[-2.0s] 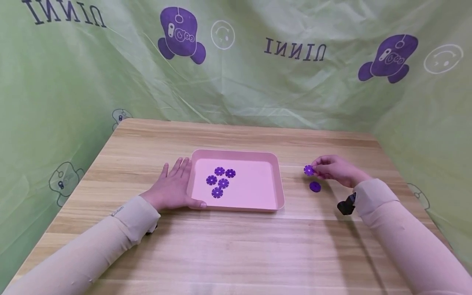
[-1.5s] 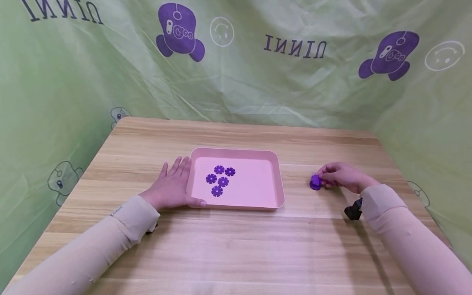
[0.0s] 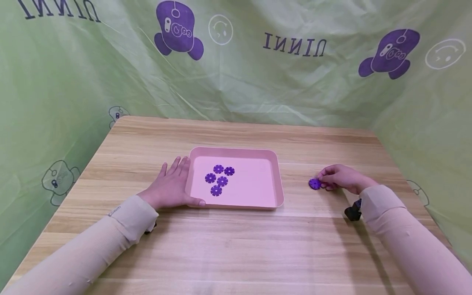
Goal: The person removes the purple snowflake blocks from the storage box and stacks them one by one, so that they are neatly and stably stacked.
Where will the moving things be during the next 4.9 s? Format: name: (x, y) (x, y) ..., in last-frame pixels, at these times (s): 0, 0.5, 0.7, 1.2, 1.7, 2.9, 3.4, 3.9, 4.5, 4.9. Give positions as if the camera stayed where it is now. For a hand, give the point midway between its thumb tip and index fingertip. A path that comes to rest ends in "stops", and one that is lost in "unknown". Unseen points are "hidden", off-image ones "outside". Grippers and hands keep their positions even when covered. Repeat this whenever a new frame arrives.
right hand: (319, 181) (311, 187) (311, 187) (311, 186) (310, 186) (254, 154) (233, 159) (227, 169) (229, 174) (234, 168)

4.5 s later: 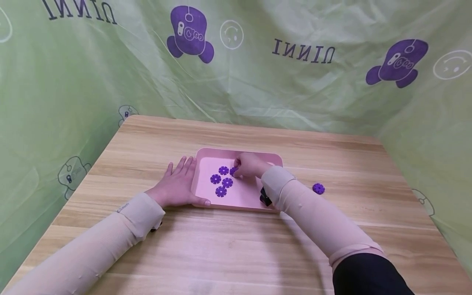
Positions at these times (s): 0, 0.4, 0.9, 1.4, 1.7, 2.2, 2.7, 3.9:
dark purple snowflake block: (235, 171) (236, 171) (248, 165) (263, 161) (276, 158) (295, 161) (308, 168) (322, 185)
right hand: (235, 175) (239, 170) (251, 164) (267, 159) (280, 156) (300, 159) (312, 166) (326, 183)

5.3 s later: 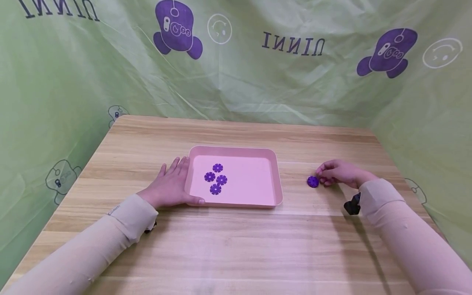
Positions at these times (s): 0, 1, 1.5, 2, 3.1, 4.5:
purple snowflake block: (218, 168) (218, 168) (218, 168) (218, 168) (217, 168) (253, 158)
right hand: (318, 176) (263, 154) (237, 153) (216, 162) (218, 170) (257, 156)

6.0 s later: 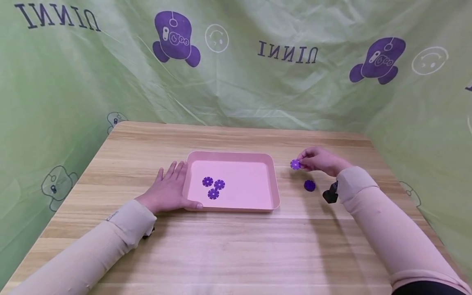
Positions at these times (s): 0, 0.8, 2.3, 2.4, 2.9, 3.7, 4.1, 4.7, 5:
purple snowflake block: (296, 165) (307, 178) (310, 183) stops
right hand: (300, 163) (311, 176) (314, 181) (311, 183) (307, 187) (305, 187) (305, 188) (305, 187) (301, 182)

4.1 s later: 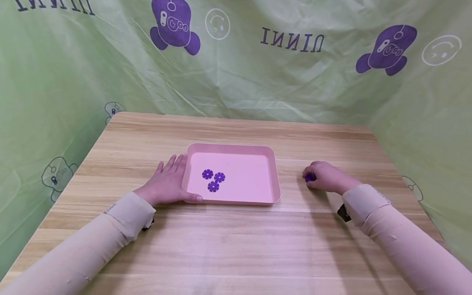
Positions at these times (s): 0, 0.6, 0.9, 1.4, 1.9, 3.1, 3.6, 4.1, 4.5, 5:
purple snowflake block: (220, 177) (220, 177) (220, 177) (220, 177) (220, 177) (220, 177) (219, 176) (224, 170) (244, 163) (265, 160)
right hand: (306, 182) (306, 181) (302, 177) (291, 159) (261, 156) (218, 175) (221, 178) (227, 169) (246, 161) (268, 158)

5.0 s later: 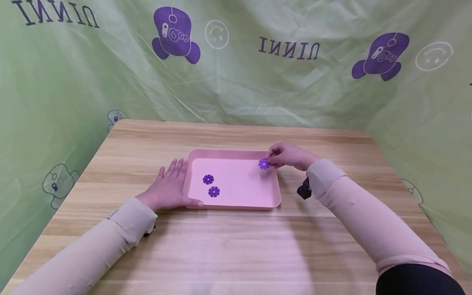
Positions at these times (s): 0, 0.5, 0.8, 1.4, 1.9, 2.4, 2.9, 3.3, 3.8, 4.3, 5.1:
purple snowflake block: (264, 164) (285, 164) (298, 166) (312, 172) (313, 178) (312, 181) (312, 181) (311, 180) (310, 181) (310, 181) hidden
right hand: (267, 162) (290, 163) (302, 165) (316, 171) (319, 178) (318, 180) (317, 179) (317, 179) (316, 174) (285, 164) (231, 164)

